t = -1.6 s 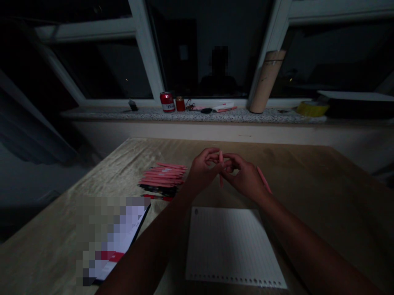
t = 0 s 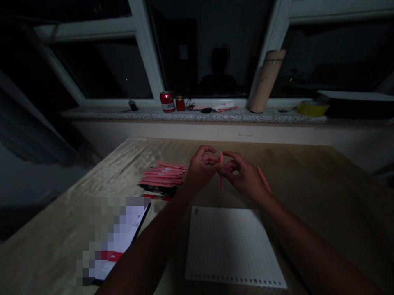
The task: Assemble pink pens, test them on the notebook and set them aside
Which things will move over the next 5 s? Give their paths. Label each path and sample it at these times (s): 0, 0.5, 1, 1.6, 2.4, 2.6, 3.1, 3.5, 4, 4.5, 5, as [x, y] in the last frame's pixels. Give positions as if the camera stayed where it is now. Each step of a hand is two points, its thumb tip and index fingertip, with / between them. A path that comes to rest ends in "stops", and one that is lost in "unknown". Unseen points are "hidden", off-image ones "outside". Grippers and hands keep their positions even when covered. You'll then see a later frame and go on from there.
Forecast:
pink pen: [222, 169] [220, 169] [220, 169] [220, 169] [220, 166] [221, 161] [232, 156] [234, 161] [230, 169] [230, 173] [230, 173]
left hand: [224, 165]/[215, 153] [226, 164]/[214, 152] [223, 162]/[213, 151] [223, 161]/[212, 150] [220, 158]/[208, 146] [215, 154]/[204, 144] [217, 158]/[213, 156] [226, 174]/[226, 175] [234, 184]/[231, 189] stops
right hand: [221, 172]/[221, 155] [220, 172]/[221, 154] [220, 172]/[222, 153] [220, 172]/[221, 153] [221, 172]/[224, 151] [225, 167]/[229, 148] [239, 154]/[242, 145] [241, 150]/[236, 151] [232, 158]/[232, 144] [231, 159]/[231, 151] [231, 159]/[230, 151]

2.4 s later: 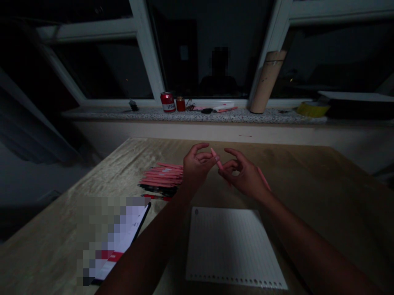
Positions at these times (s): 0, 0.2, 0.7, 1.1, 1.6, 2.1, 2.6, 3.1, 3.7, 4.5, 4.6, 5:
pink pen: [220, 166] [221, 161] [233, 157] [234, 161] [231, 169] [231, 173] [230, 173] [231, 172] [231, 172] [230, 173] [231, 173] [227, 171]
left hand: [220, 158]/[208, 146] [215, 154]/[204, 144] [218, 158]/[213, 156] [226, 174]/[226, 175] [234, 185]/[231, 189] [234, 187]/[231, 191] [234, 187]/[231, 191] [234, 186]/[231, 190] [234, 187]/[232, 191] [234, 187]/[231, 191] [234, 188]/[231, 191] [229, 183]/[227, 186]
right hand: [221, 172]/[224, 151] [225, 167]/[229, 149] [239, 154]/[243, 145] [242, 150]/[236, 152] [232, 158]/[233, 144] [232, 159]/[231, 151] [232, 159]/[231, 151] [231, 159]/[231, 147] [232, 159]/[231, 151] [232, 159]/[231, 151] [232, 159]/[231, 151] [222, 171]/[225, 176]

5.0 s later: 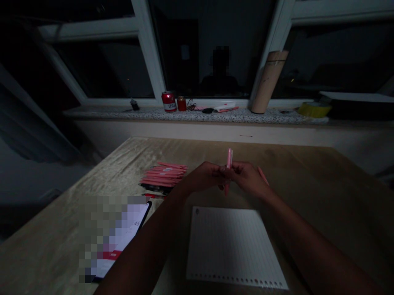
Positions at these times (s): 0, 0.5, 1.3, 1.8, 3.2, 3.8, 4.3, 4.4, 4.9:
pink pen: [228, 170] [221, 188] [222, 202] [223, 201] [224, 201] [225, 200] [223, 201] [223, 199] [224, 198]
left hand: [230, 183]/[228, 186] [219, 187]/[219, 185] [216, 186]/[216, 186] stops
right hand: [223, 171]/[226, 176] [210, 190]/[216, 193] [211, 201]/[219, 204] [212, 200]/[221, 203] [212, 199]/[222, 203] [213, 196]/[223, 201] [212, 200]/[221, 203] [212, 198]/[221, 201] [214, 196]/[222, 200]

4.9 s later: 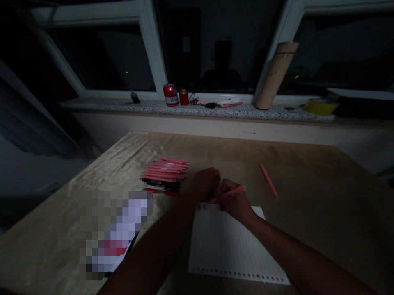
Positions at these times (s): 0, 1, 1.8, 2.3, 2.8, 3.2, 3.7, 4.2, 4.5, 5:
pink pen: [226, 194] [235, 168] [233, 168] [230, 170] [233, 177] [260, 168] [270, 178] stops
left hand: [216, 180]/[218, 182] [218, 171]/[217, 176] [216, 169]/[215, 175] [212, 166]/[210, 170] [215, 160]/[216, 168] [252, 150]/[251, 155] [266, 160]/[263, 159] [263, 161]/[260, 162] [263, 162]/[262, 163] [258, 159]/[260, 160]
right hand: [216, 192]/[224, 196] [255, 158]/[238, 167] [253, 161]/[240, 167] [248, 165]/[245, 168] [247, 192]/[247, 192] [272, 190]/[271, 196] [286, 192]/[286, 200] [281, 193]/[284, 200] stops

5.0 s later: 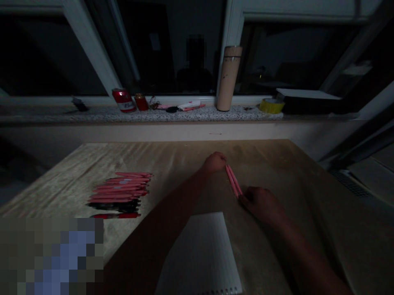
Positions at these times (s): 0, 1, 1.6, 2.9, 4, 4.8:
left hand: [224, 162]/[226, 162] [124, 182]/[132, 178] [131, 177]/[136, 179] [175, 193]/[179, 189] [173, 190]/[175, 188] [172, 189]/[174, 187]
right hand: [242, 196]/[246, 202] [179, 192]/[184, 195] [180, 201]/[183, 208] [213, 175]/[205, 183] [211, 174]/[200, 186] [212, 174]/[199, 185]

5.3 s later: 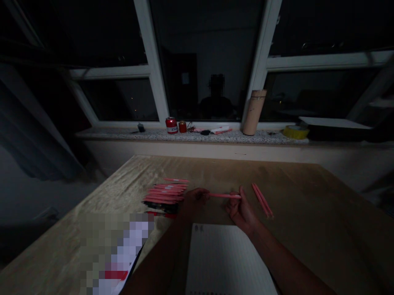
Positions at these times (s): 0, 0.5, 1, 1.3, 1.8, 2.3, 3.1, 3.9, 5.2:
pink pen: [224, 196] [224, 196] [223, 197] [222, 201] [219, 201] [219, 201] [219, 202] [218, 201] [217, 199]
left hand: [209, 196]/[209, 194] [209, 196]/[209, 195] [210, 198]/[210, 197] [210, 201]/[211, 198] [211, 201]/[210, 202] [210, 199]/[207, 203] [211, 200]/[211, 205] [212, 199]/[210, 209] [211, 200]/[210, 204]
right hand: [242, 187]/[234, 195] [242, 187]/[234, 195] [235, 190]/[232, 198] [226, 201]/[226, 203] [223, 203]/[223, 202] [223, 204]/[221, 203] [224, 204]/[221, 206] [224, 204]/[221, 205] [226, 202]/[222, 201]

